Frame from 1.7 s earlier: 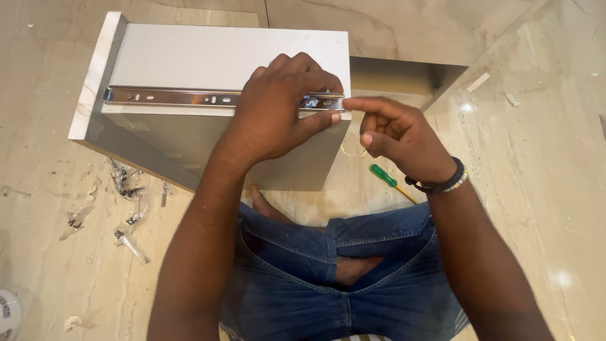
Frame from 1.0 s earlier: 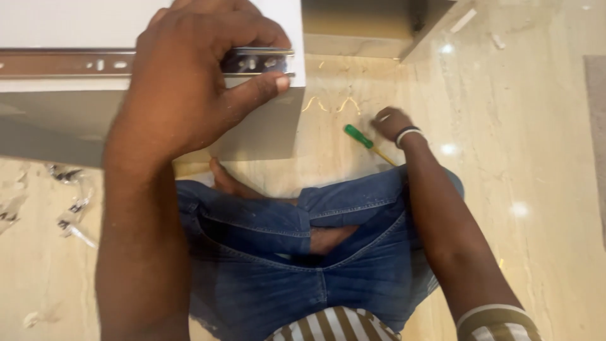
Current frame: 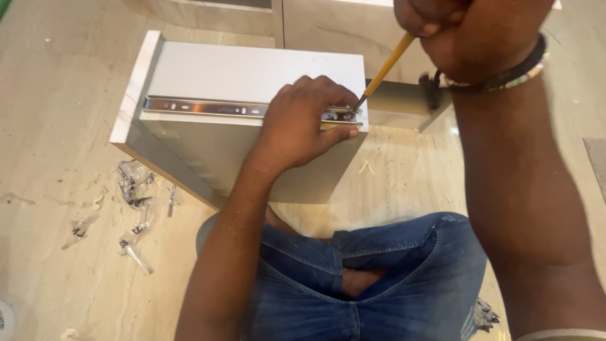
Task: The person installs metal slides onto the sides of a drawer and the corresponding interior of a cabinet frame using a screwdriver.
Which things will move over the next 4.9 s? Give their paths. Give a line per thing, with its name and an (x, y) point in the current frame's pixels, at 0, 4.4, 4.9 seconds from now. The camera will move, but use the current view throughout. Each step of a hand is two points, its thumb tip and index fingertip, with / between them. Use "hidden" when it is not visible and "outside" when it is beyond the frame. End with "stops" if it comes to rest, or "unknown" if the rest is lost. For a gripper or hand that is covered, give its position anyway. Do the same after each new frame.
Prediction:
green-handled screwdriver with yellow shaft: (400, 50) (384, 82) (379, 93)
left hand: (358, 134)/(352, 108) outside/(369, 8) outside/(410, 25)

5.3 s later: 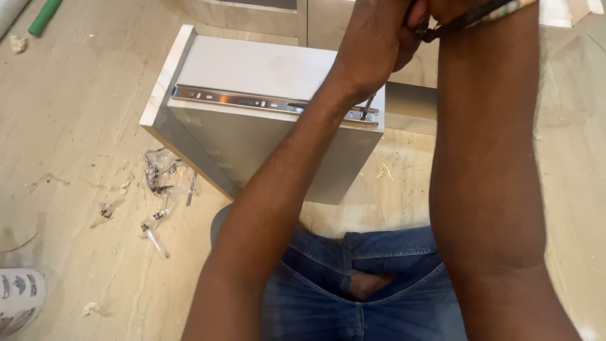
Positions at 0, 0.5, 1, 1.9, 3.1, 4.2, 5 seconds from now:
green-handled screwdriver with yellow shaft: (370, 99) (425, 46) (411, 184) hidden (408, 216) hidden hidden
white drawer with marble-patterned front and metal slides: (265, 117) (265, 117) (265, 117) (265, 117) (325, 122) (474, 220) (449, 174)
left hand: (413, 3)/(401, 30) (404, 51)/(398, 61) (360, 118)/(363, 105) (363, 118)/(364, 98) (226, 126)/(216, 114) (447, 187)/(430, 135) (472, 205)/(430, 189)

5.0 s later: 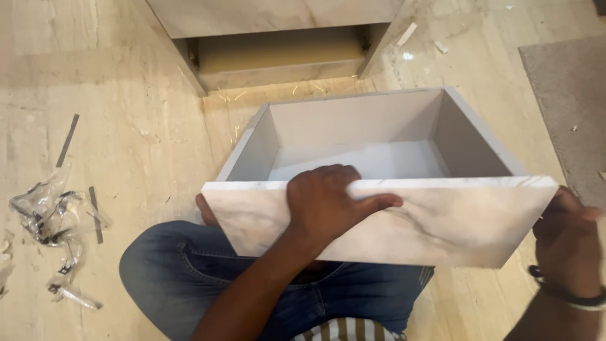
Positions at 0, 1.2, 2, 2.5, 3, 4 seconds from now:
white drawer with marble-patterned front and metal slides: (369, 170) (338, 168) (312, 140) (314, 131) (302, 134) (299, 110)
left hand: (401, 206)/(354, 185) (238, 171)/(241, 166) (223, 151)/(234, 144) (216, 138)/(246, 146) (209, 133)/(233, 141) (217, 110)/(247, 129)
right hand: (597, 220)/(530, 190) (512, 140)/(502, 158) (470, 148)/(452, 158) (481, 116)/(483, 103) (478, 157)/(466, 136) (467, 132)/(429, 94)

